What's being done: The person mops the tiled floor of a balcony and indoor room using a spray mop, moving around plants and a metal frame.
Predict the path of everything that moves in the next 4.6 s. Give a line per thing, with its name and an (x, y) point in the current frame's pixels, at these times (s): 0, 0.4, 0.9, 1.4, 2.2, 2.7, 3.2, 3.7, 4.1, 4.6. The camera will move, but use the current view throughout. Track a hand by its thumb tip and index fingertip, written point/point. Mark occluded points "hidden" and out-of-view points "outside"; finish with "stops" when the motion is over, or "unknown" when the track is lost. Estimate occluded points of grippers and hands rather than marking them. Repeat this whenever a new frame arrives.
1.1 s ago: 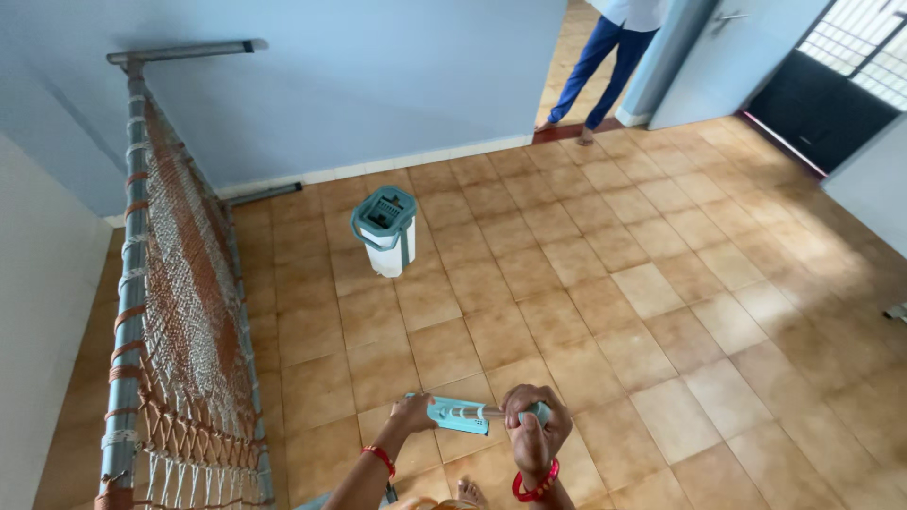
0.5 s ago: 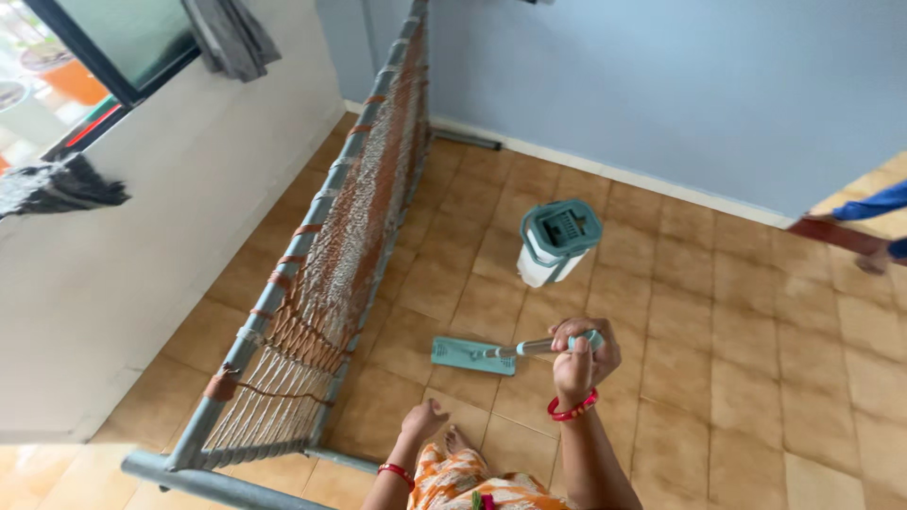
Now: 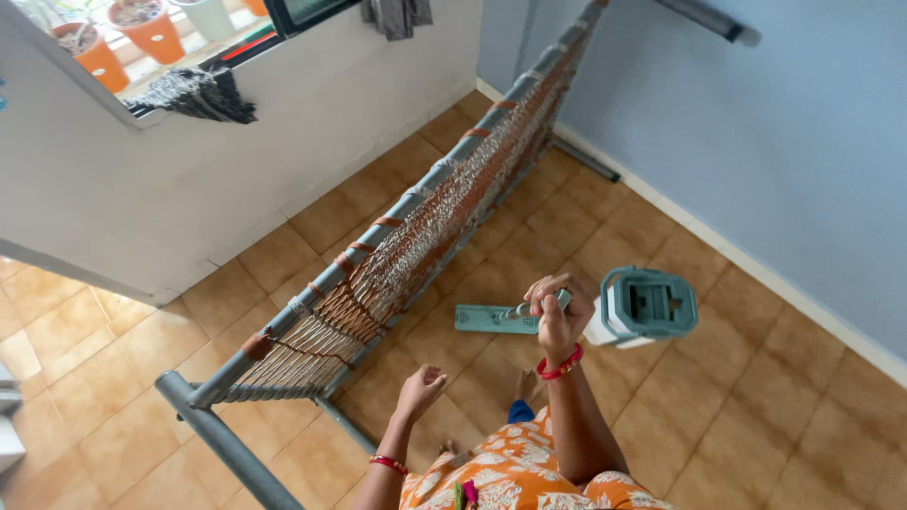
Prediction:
teal flat mop with metal handle: (527, 309) (470, 293) (445, 244) (470, 219) (485, 221) (472, 222) (468, 214) (465, 204) (456, 227) (430, 232)
metal cot frame with woven rope: (425, 241) (425, 241) (425, 241) (478, 214) (492, 229) (464, 243) (455, 234) (449, 230) (440, 241) (441, 236)
left hand: (448, 374)/(440, 366) (490, 284)/(478, 269) (438, 215)/(442, 227) (457, 192)/(460, 204) (470, 209)/(478, 214) (459, 205)/(465, 212) (449, 197)/(456, 203) (446, 190)/(453, 195) (442, 217)/(451, 221) (421, 221)/(417, 229)
right hand: (552, 297)/(544, 297) (486, 267)/(476, 260) (518, 162)/(513, 159) (529, 149)/(521, 133) (528, 157)/(530, 164) (480, 186)/(490, 191) (468, 202)/(476, 205) (466, 198)/(479, 201) (465, 193)/(480, 201) (460, 174)/(473, 179)

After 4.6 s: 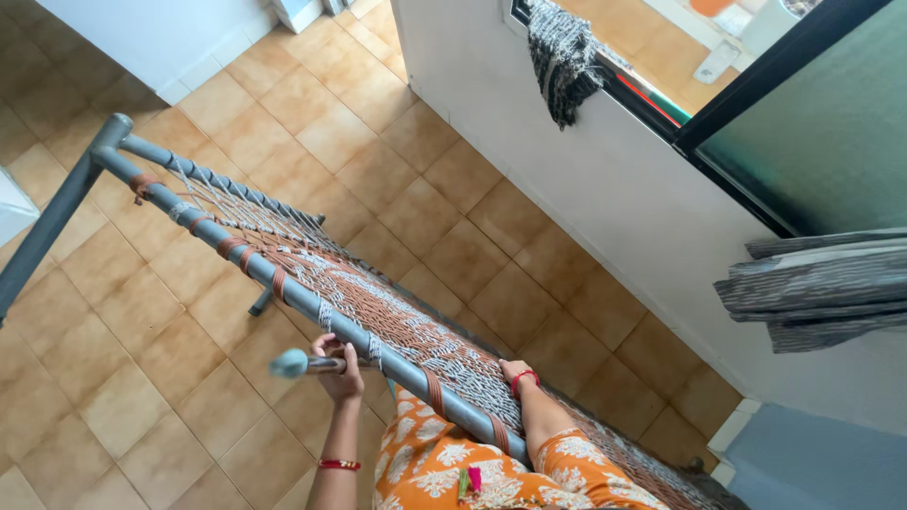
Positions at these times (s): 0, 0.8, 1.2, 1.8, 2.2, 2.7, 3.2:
teal flat mop with metal handle: (336, 364) (317, 356) (287, 352) (346, 312) (389, 281) (377, 309) (357, 309)
metal cot frame with woven rope: (418, 347) (438, 333) (450, 329) (480, 308) (457, 259) (436, 261) (457, 248)
left hand: (349, 347)/(340, 345) (330, 330)/(312, 335) (314, 328)/(295, 335) (371, 296)/(359, 293) (408, 270)/(399, 270) (402, 309)/(389, 308) (376, 309)/(368, 312)
right hand: (491, 351)/(500, 365) (499, 319)/(501, 323) (489, 310)/(492, 317) (525, 301)/(529, 309) (527, 292)/(530, 298) (518, 311)/(526, 318) (531, 303)/(539, 311)

